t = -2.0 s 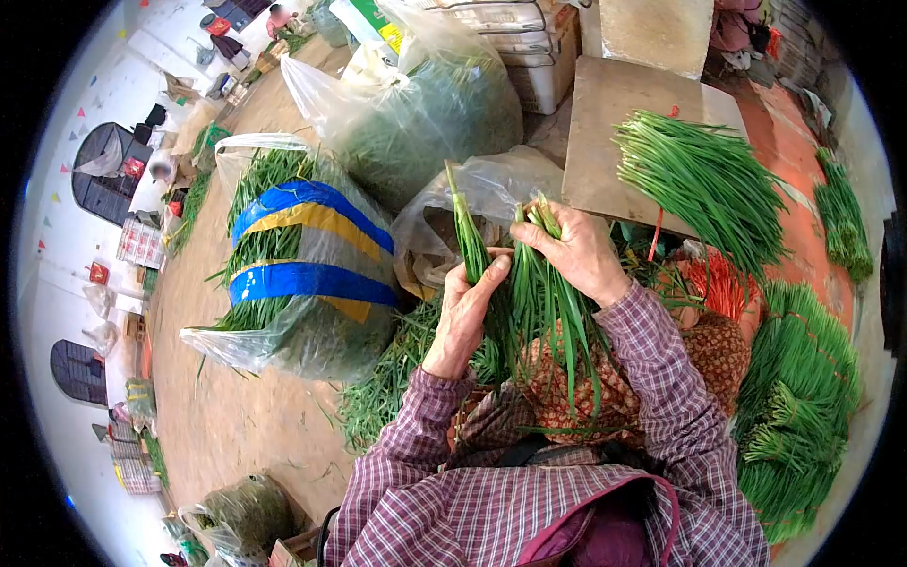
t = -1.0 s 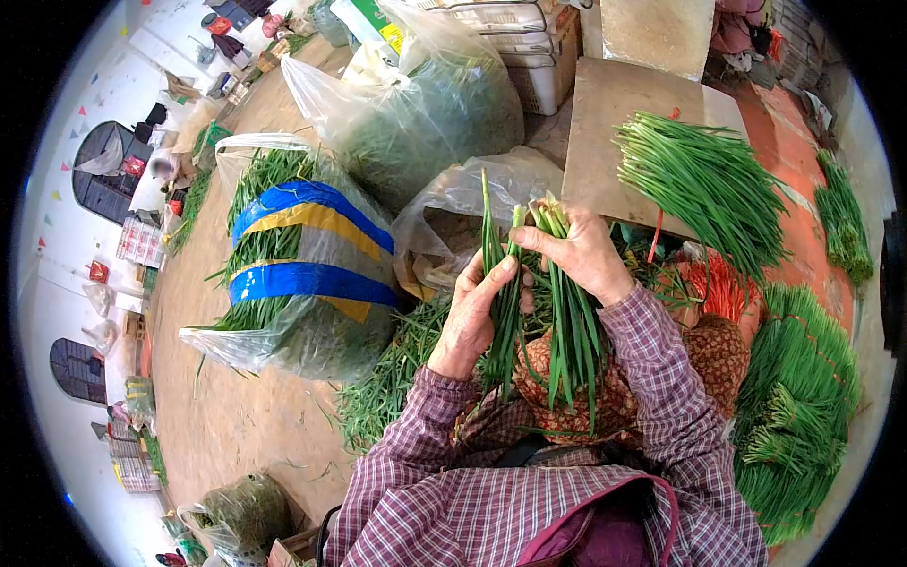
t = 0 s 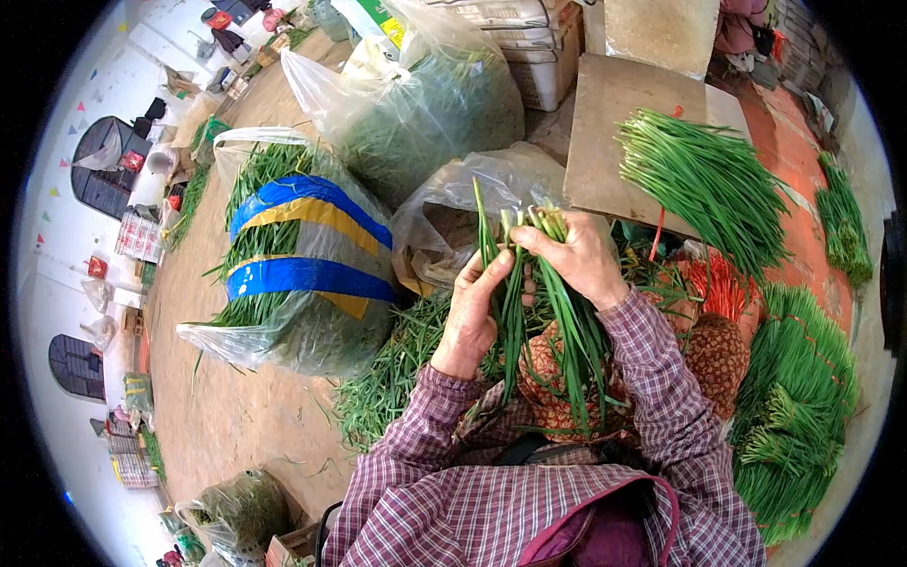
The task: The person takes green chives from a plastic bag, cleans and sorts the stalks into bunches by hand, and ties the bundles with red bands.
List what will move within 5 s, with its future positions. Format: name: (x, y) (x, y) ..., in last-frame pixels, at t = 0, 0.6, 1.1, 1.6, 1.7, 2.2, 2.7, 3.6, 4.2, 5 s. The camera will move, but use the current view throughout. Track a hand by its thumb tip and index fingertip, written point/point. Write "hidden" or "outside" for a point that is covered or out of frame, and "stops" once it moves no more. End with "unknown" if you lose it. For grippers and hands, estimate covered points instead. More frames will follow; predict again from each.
small bunch of cleaned chives: (570, 302) (572, 287) (655, 286) (560, 371) (547, 375) (536, 398) (530, 301) (631, 310) (743, 160) hidden
large bundle of chives: (699, 176) (699, 176) (699, 176) (699, 176) (699, 176) (699, 176) (699, 176) (699, 176) (699, 176) (716, 156)
left hand: (509, 257)/(514, 251) (528, 268)/(526, 269) (431, 287)/(427, 265) (605, 362)/(594, 301) (600, 358)/(598, 321) (589, 337)/(586, 323) (490, 267)/(495, 234) (413, 241)/(428, 245) (592, 290)/(587, 265) (691, 187)/(690, 123)
right hand: (518, 234)/(529, 240) (546, 204)/(547, 199) (732, 169)/(704, 176) (538, 263)/(539, 254) (564, 225)/(559, 223) (528, 284)/(523, 253) (567, 345)/(583, 270) (668, 347)/(680, 295) (757, 194)/(761, 151) (692, 201)/(704, 132)

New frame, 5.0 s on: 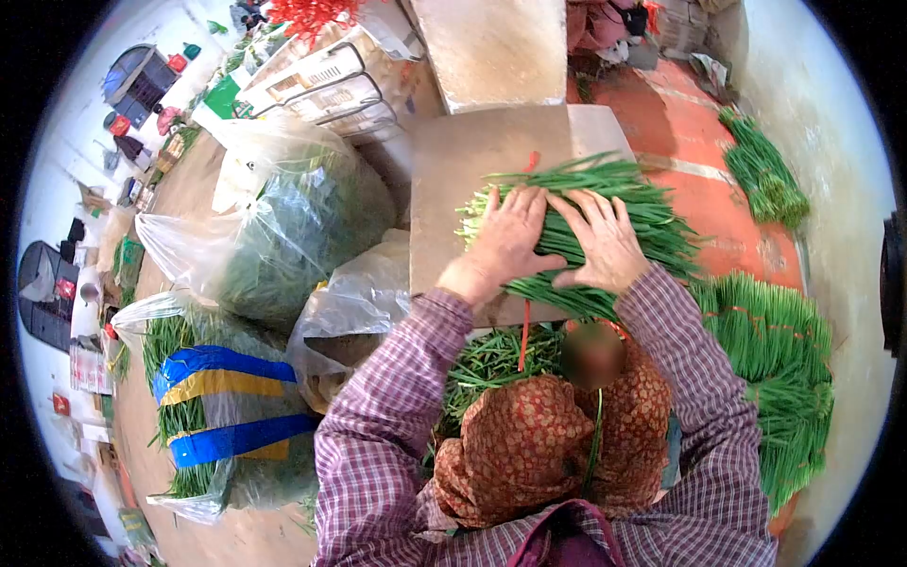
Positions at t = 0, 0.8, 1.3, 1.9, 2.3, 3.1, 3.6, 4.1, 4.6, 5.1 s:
large bundle of chives: (574, 231) (596, 237) (614, 231) (612, 236) (606, 233) (612, 238) (625, 237) (621, 234) (608, 234) (602, 230)
red tie band: (526, 329) (525, 311) (557, 272) (548, 271) (550, 273) (551, 276) (543, 278) (545, 281) (547, 285) (555, 268)
left hand: (555, 266)/(539, 187) (535, 269)/(550, 193) (532, 282)/(548, 196) (554, 287)/(563, 205) stops
right hand: (560, 282)/(557, 195) (534, 331)/(523, 324) (564, 286)/(571, 281) (646, 180)/(649, 177) (626, 181)/(631, 176) (676, 186)/(657, 177) (691, 228)/(693, 221) (704, 215)/(691, 216) (616, 196)/(621, 190) (620, 209)/(627, 208)

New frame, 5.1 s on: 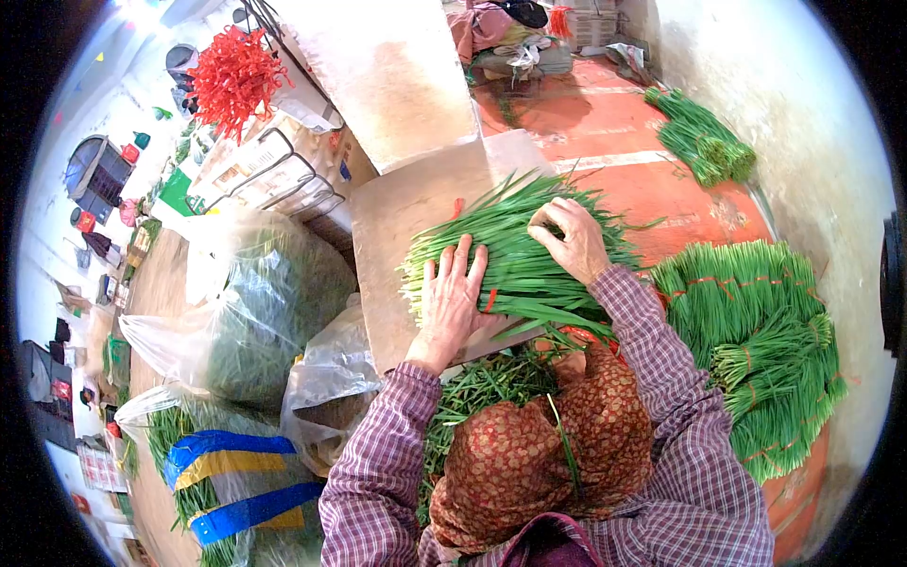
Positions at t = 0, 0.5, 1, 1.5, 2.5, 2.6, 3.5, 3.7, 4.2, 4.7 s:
large bundle of chives: (517, 257) (520, 250) (521, 251) (518, 250) (524, 287) (530, 315) (507, 328) (504, 331) (503, 331) (497, 308)
red tie band: (490, 301) (489, 299) (486, 292) (479, 281) (474, 325) (477, 352) (476, 356) (475, 358) (474, 365) (460, 316)
left hand: (492, 320)/(483, 247) (488, 314)/(479, 248) (492, 318)/(479, 248) (440, 199)/(434, 198) (467, 258)/(457, 261) (465, 298)/(458, 297) (465, 341)/(461, 328) (478, 366)/(466, 334) (482, 371)/(467, 338) (468, 362)/(446, 292)
right hand: (534, 230)/(541, 227) (497, 306)/(499, 290) (491, 278)/(500, 270) (482, 256)/(486, 250) (476, 307)/(482, 301) (478, 332)/(487, 325) (475, 338)/(487, 330) (477, 339)/(488, 334) (471, 340)/(483, 337) (446, 278)/(458, 277)

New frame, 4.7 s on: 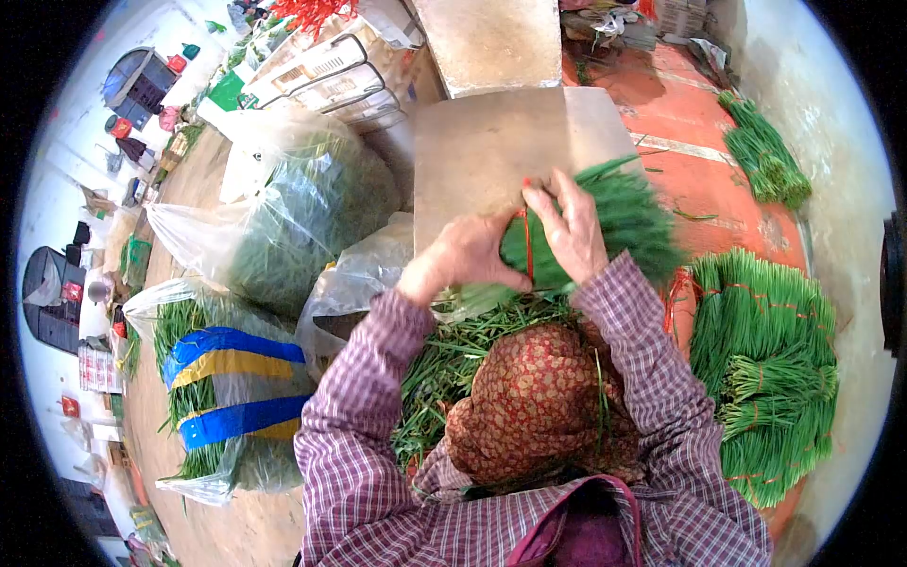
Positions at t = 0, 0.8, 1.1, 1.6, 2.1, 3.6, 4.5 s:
large bundle of chives: (567, 241) (555, 217) (568, 216) (559, 208) (445, 156) (557, 197) (575, 203)
red tie band: (529, 241) (535, 186) (531, 204) (545, 222) (508, 247) (549, 227) hidden
left hand: (525, 290)/(514, 216) (522, 196)/(518, 190) (519, 195)/(515, 190) (481, 296)/(517, 307) (397, 171)/(425, 143) (542, 268)/(501, 180) (531, 233)/(508, 204)
right hand: (527, 197)/(537, 201) (528, 131)/(529, 137) (519, 173)/(535, 178) (544, 160)/(531, 165) (562, 167)/(540, 177) (538, 176)/(529, 179) (533, 194)/(527, 196)

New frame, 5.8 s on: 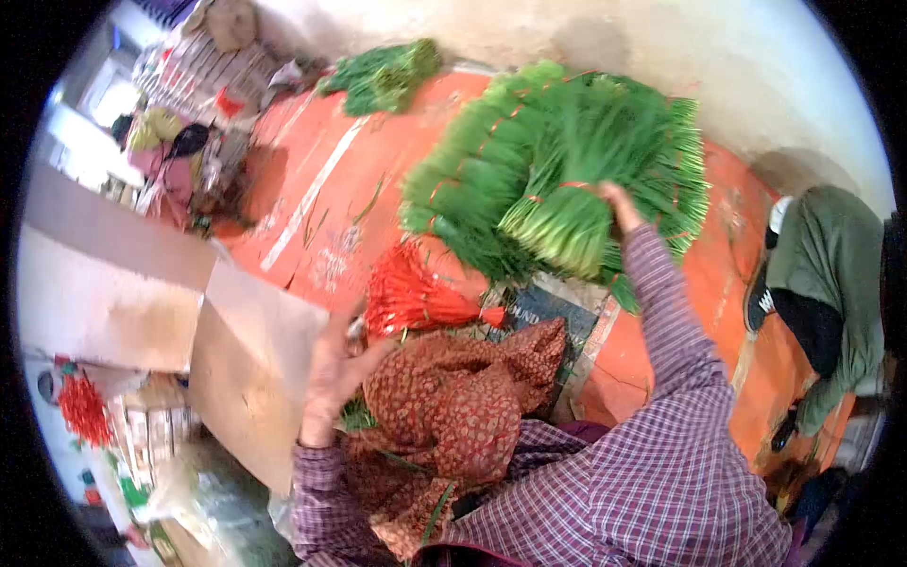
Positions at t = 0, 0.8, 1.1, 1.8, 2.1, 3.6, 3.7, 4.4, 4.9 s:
red tie band: (574, 186) (534, 200) (534, 200) hidden hidden hidden hidden hidden hidden
red tie band: hidden hidden hidden (423, 277) hidden (258, 435) stops
left hand: (393, 346)/(368, 298) (295, 479)/(301, 471) (329, 502)/(331, 495) (360, 539)/(363, 535) (365, 563)/(367, 559) outside outside outside outside
right hand: (593, 182)/(583, 189) (427, 263)/(426, 264) (424, 269)/(433, 265) (409, 281)/(409, 278) (347, 248)/(344, 238) (347, 564)/(336, 536) outside/(331, 541) outside outside

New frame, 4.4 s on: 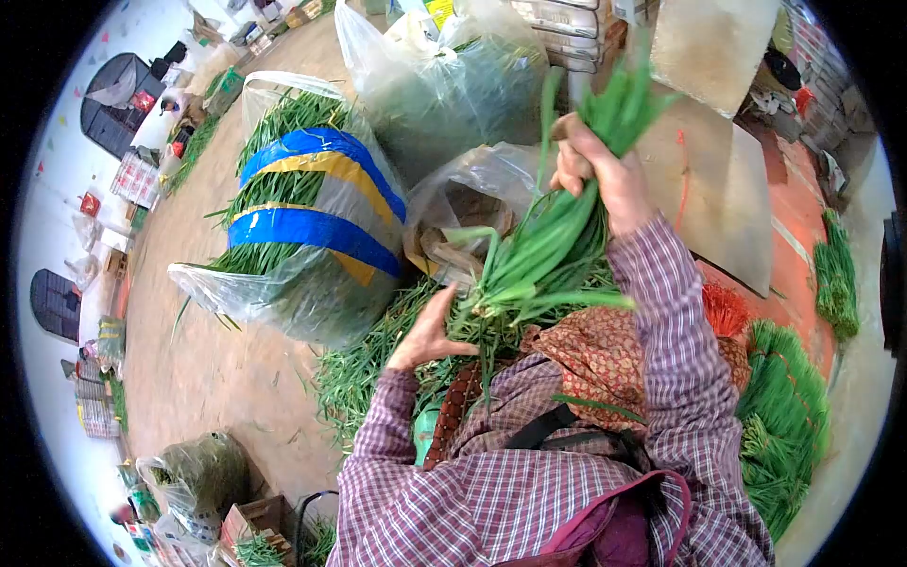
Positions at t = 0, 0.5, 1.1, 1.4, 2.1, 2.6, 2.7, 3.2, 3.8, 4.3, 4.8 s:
handful of untrimmed chives: (560, 220) (536, 305) (492, 255) (496, 270) (488, 291) (470, 295) (462, 292) (474, 290) (436, 278) (459, 282) (484, 284)
left hand: (474, 346)/(456, 284) (474, 292)/(507, 288) (498, 314)/(507, 298) (498, 337)/(505, 300) (483, 349)/(489, 306) (453, 351)/(464, 334) (444, 350)/(457, 337) (451, 346)/(460, 328) (433, 340)/(451, 334) (458, 346)/(467, 323) (474, 347)/(480, 323)
right hand: (563, 131)/(547, 150) (493, 337)/(482, 328) (521, 413)/(510, 396) (621, 206)/(632, 173) (569, 191)/(579, 195) (652, 144)/(650, 148) (642, 168)/(641, 166) (567, 247)/(575, 257) (594, 266)/(588, 227) (654, 189)/(628, 194) (571, 200)/(561, 204)

